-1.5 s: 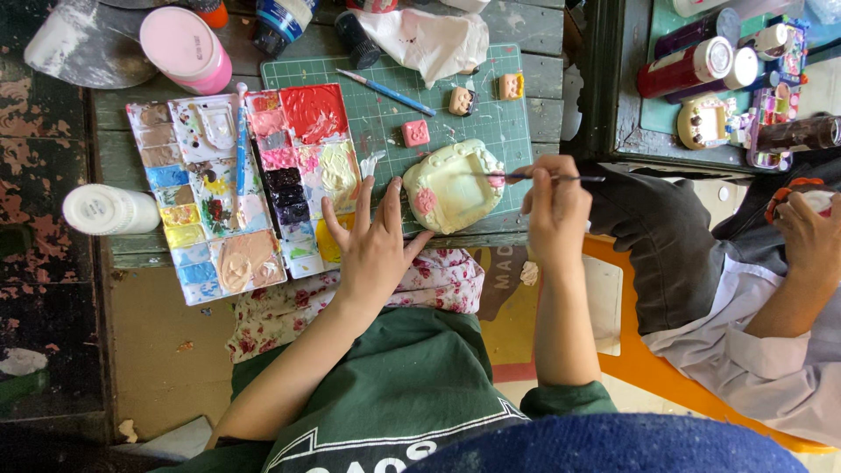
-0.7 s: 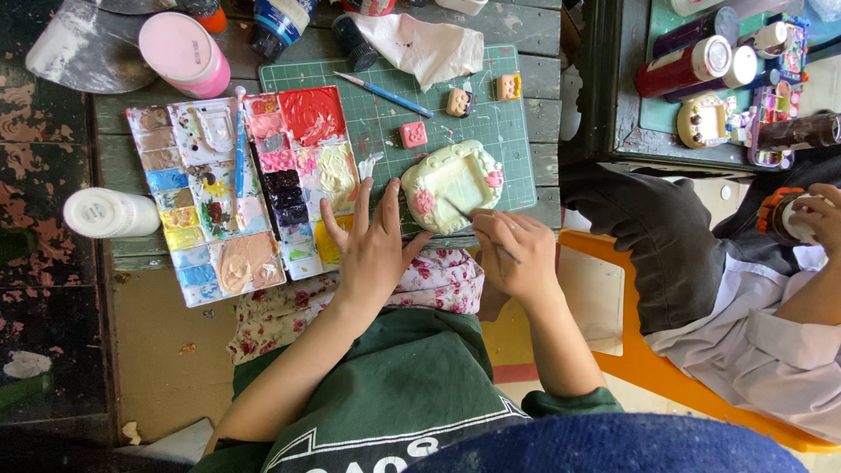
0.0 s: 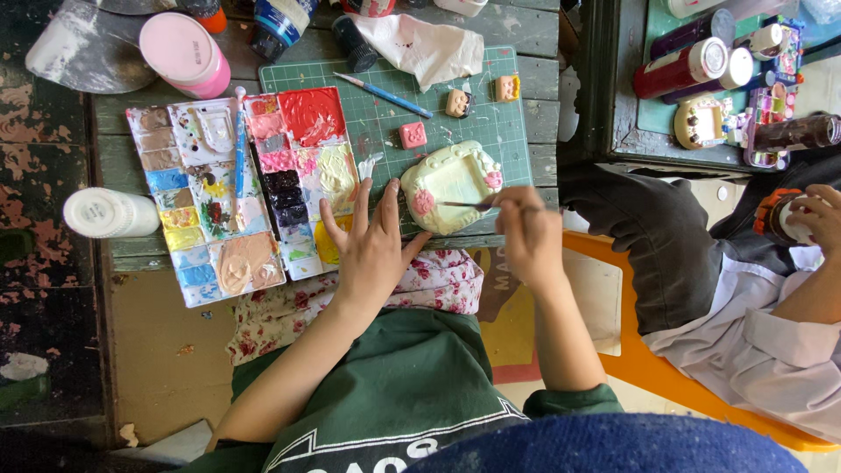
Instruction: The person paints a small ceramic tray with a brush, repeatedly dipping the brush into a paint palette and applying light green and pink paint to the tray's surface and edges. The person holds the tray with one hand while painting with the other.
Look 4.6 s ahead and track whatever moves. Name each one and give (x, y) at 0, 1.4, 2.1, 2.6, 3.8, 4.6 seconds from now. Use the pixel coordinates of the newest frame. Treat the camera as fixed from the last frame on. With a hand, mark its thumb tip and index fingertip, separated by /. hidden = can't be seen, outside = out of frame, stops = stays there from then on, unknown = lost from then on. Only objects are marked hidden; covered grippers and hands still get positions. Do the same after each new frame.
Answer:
thin dark-handled paintbrush: (499, 206) (515, 202) (523, 155) (520, 151) (539, 197) (531, 179)
right hand: (507, 198)/(497, 199) (520, 198)/(512, 203) (527, 139)/(520, 152) (517, 143)/(512, 158) (533, 193)/(528, 192) (539, 166)/(528, 177)

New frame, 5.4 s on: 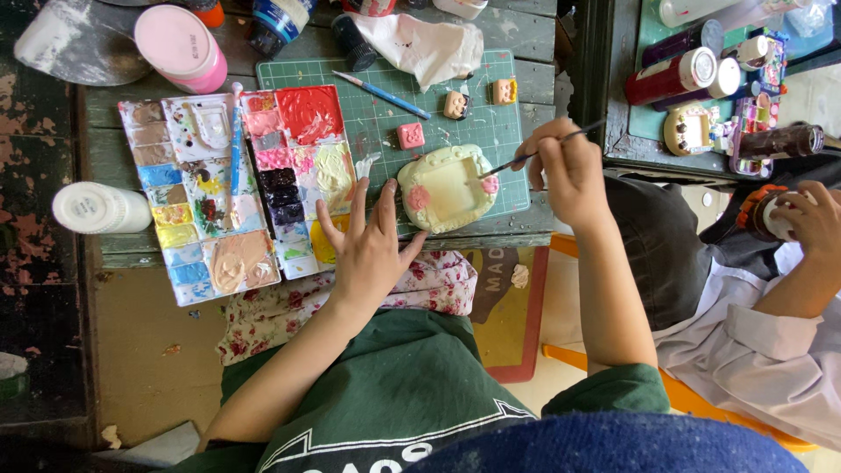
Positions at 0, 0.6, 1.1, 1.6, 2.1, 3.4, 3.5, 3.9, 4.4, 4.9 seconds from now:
thin dark-handled paintbrush: (540, 151) (370, 136) (387, 137) (536, 120) (504, 131) (484, 119) (494, 111) (482, 110) (479, 106) (496, 110)
left hand: (424, 234)/(387, 187) (406, 230)/(377, 184) (411, 229)/(379, 184) (417, 226)/(384, 184) stops
right hand: (549, 135)/(536, 146) (371, 130)/(368, 136) (385, 131)/(383, 134) (528, 109)/(523, 122) (494, 132)/(497, 143) (478, 105)/(480, 115) (485, 96)/(487, 111) (472, 113)/(475, 117) (469, 110)/(475, 112) (453, 152)/(468, 148)

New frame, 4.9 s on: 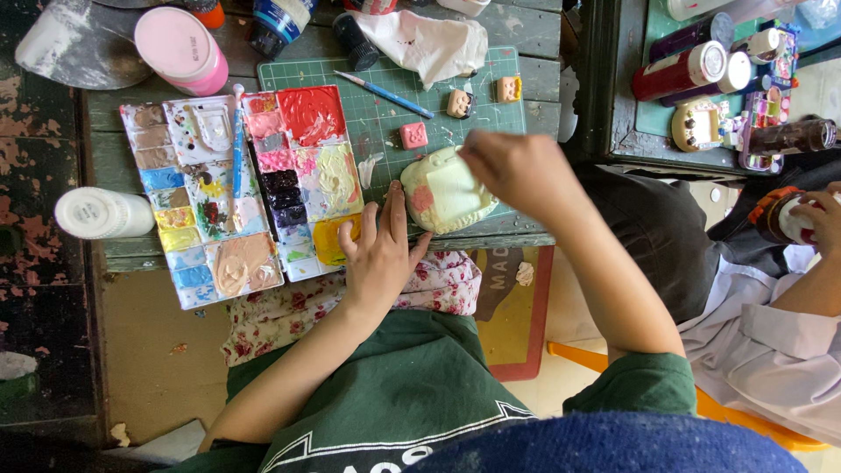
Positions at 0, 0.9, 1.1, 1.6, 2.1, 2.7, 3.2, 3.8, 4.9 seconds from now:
pale green ceramic tray with pink flowers: (449, 189) (456, 143) (466, 127) (470, 137) (465, 148) (468, 148) (466, 150) (467, 152) (466, 161)
thin dark-handled paintbrush: (505, 113) (535, 119) (546, 121) (512, 130) (514, 144) (543, 167) (536, 150) (514, 129) (517, 193)
left hand: (427, 229)/(393, 186) (411, 173)/(384, 125) (409, 132)/(385, 84) (426, 161)/(416, 122) (417, 169)/(411, 128) (416, 166)/(410, 126) (416, 166)/(410, 125) (430, 165)/(426, 115) (419, 186)/(423, 137)
right hand: (460, 157)/(476, 153) (555, 96)/(546, 109) (537, 117)/(542, 120) (508, 128)/(506, 125) (506, 142)/(505, 138) (522, 167)/(519, 163) (531, 140)/(527, 153) (508, 124)/(502, 140) (505, 182)/(499, 181)

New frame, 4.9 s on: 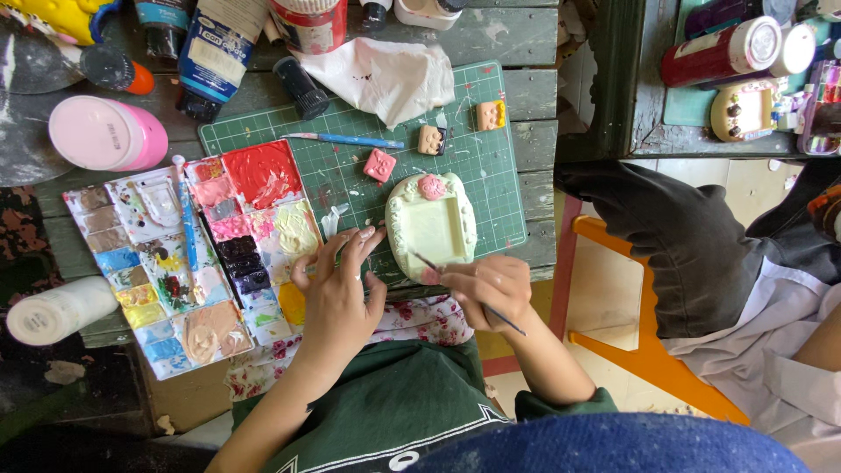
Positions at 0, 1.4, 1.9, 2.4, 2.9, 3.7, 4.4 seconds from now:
pale green ceramic tray with pink flowers: (431, 227) (427, 232) (427, 232) (405, 245) (398, 254) (375, 259) (201, 297)
thin dark-handled paintbrush: (469, 293) (493, 277) (464, 368) (497, 310) (499, 273) (515, 274) (357, 275)
left hand: (369, 276)/(365, 232) (373, 290)/(366, 246) (379, 306)/(342, 237) (377, 314)/(343, 247) (391, 317)/(345, 233) (321, 306)/(327, 268) (146, 378)/(166, 322)
right hand: (456, 281)/(450, 278) (497, 276)/(493, 279) (461, 363)/(471, 358) (516, 319)/(509, 314) (514, 271)/(501, 268) (518, 276)/(511, 266) (348, 273)/(345, 269)

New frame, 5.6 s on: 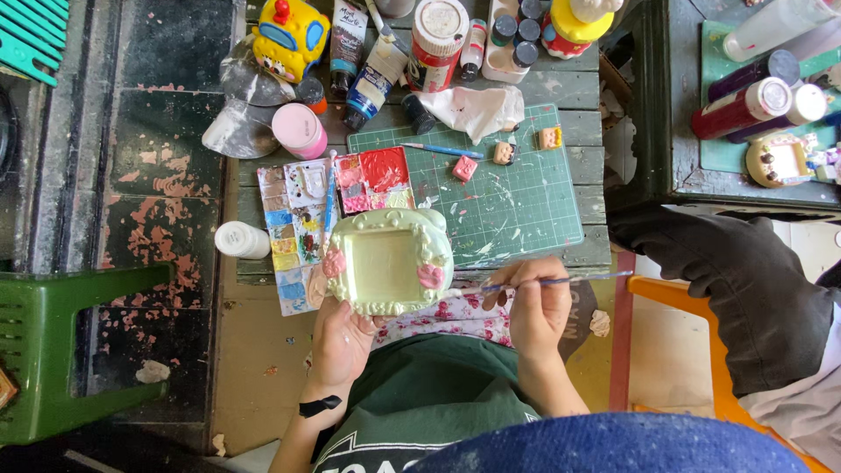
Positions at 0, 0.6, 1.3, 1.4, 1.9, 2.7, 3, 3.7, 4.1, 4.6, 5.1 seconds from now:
thin dark-handled paintbrush: (539, 282) (512, 337) (496, 347) (507, 346) (505, 354) (514, 353) (541, 291) (541, 262) (546, 261) (542, 335) (511, 365)
left hand: (346, 301)/(362, 266) (344, 301)/(363, 276) (345, 300)/(363, 271) (346, 305)/(361, 273) (348, 306)/(362, 276) (348, 302)/(365, 270) (349, 301)/(368, 273) (352, 300)/(380, 280) stops
right hand: (529, 281)/(524, 278) (502, 321)/(506, 311) (488, 330)/(492, 339) (496, 323)/(497, 330) (491, 329)/(487, 328) (502, 335)/(502, 340) (540, 293)/(525, 291) (548, 263)/(533, 265) (558, 259)/(540, 260) (528, 326)/(509, 330) (498, 343)/(491, 354)

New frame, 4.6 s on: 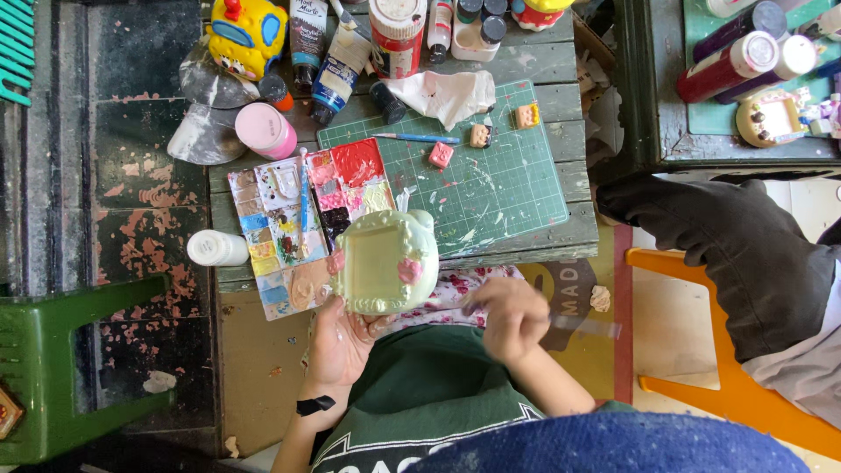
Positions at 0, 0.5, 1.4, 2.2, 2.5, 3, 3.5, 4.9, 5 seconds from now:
pale green ceramic tray with pink flowers: (384, 261) (385, 256) (394, 247) (401, 249) (397, 246) (397, 246) (394, 245) (401, 253) (399, 254)
thin dark-handled paintbrush: (528, 317) (500, 349) (516, 316) (508, 321) (498, 321) (504, 282) (529, 260) (517, 262) (542, 240)
left hand: (335, 293)/(369, 275) (337, 292)/(370, 273) (363, 294)/(385, 268) (377, 291)/(393, 266) (377, 292)/(391, 264) (383, 295)/(388, 262) (378, 295)/(390, 267) stops
right hand: (513, 309)/(496, 314) (485, 328)/(480, 339) (492, 305)/(482, 300) (482, 311)/(474, 303) (483, 316)/(475, 312) (490, 281)/(484, 280) (517, 250)/(508, 256) (517, 251)/(509, 256) (545, 231)/(532, 237)

